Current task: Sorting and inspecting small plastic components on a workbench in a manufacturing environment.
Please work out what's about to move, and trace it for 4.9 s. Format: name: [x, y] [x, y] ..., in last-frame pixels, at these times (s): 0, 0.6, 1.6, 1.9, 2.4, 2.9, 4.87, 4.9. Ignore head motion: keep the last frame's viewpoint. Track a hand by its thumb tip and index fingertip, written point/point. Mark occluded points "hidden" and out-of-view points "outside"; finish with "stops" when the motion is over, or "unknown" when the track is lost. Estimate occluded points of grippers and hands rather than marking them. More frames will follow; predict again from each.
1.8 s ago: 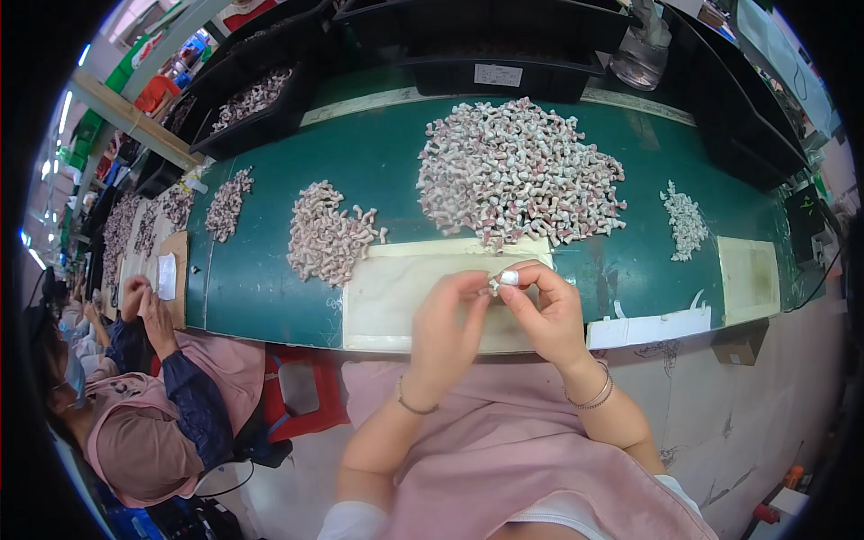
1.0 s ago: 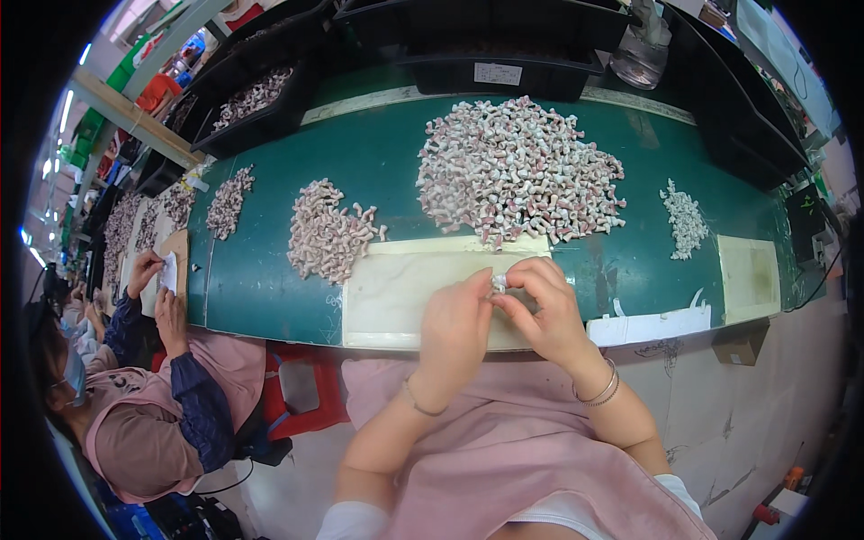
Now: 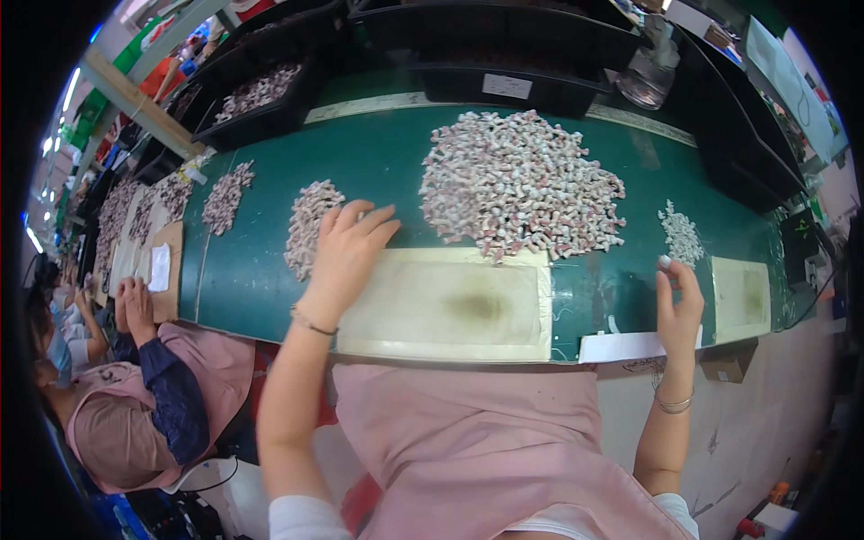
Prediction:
left hand: [371, 242]/[389, 223] [414, 266]/[416, 257] [475, 285]/[477, 266] [489, 290]/[490, 273] [497, 300]/[494, 289] [474, 306]/[474, 291] [369, 255]/[360, 248] [368, 255]/[360, 248]
right hand: [662, 275]/[664, 263] [670, 273]/[669, 265] [629, 259]/[635, 257] [631, 258]/[637, 255] [615, 258]/[622, 251] [508, 298]/[512, 286] [656, 252]/[663, 233] [657, 255]/[665, 237]

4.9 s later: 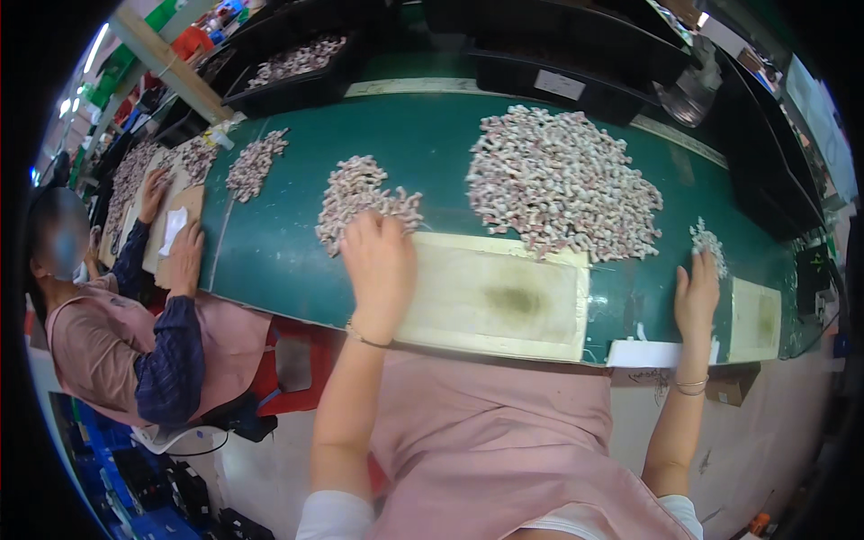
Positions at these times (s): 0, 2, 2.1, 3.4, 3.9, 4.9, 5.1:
left hand: [402, 238]/[395, 230] [496, 287]/[503, 275] [497, 287]/[505, 275] [518, 288]/[519, 276] [499, 288]/[498, 255] [498, 293]/[503, 277] [504, 294]/[507, 267]
right hand: [682, 268]/[691, 251] [671, 293]/[673, 290] [671, 293]/[673, 289] [660, 277]/[662, 269] [551, 280]/[553, 271] [508, 303]/[515, 285] [515, 298]/[526, 279]

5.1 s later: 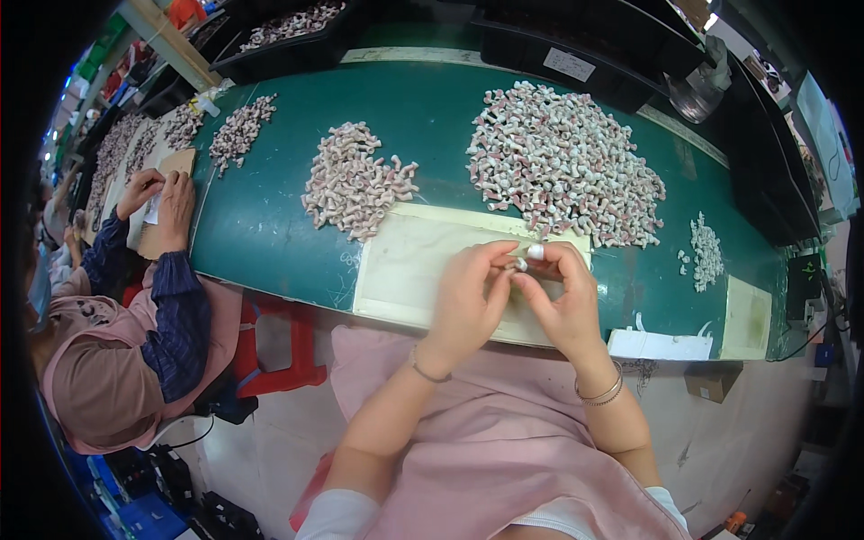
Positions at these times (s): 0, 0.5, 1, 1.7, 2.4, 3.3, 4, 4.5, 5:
small pink and white plastic part: hidden hidden hidden hidden hidden [539, 294] [544, 272] hidden hidden
left hand: [506, 275]/[511, 247] [423, 228]/[426, 209] [419, 218]/[422, 208] [436, 240]/[442, 226] [490, 281]/[500, 267] [526, 302]/[532, 281] [522, 300]/[532, 273] [412, 192]/[422, 174] [438, 189]/[442, 179]
right hand: [517, 281]/[530, 262] [561, 248]/[574, 244] [639, 268]/[649, 274] [668, 281]/[672, 279] [647, 301]/[652, 292] [546, 299]/[546, 289] [553, 273]/[565, 264] [643, 259]/[653, 246] [693, 267]/[695, 259]

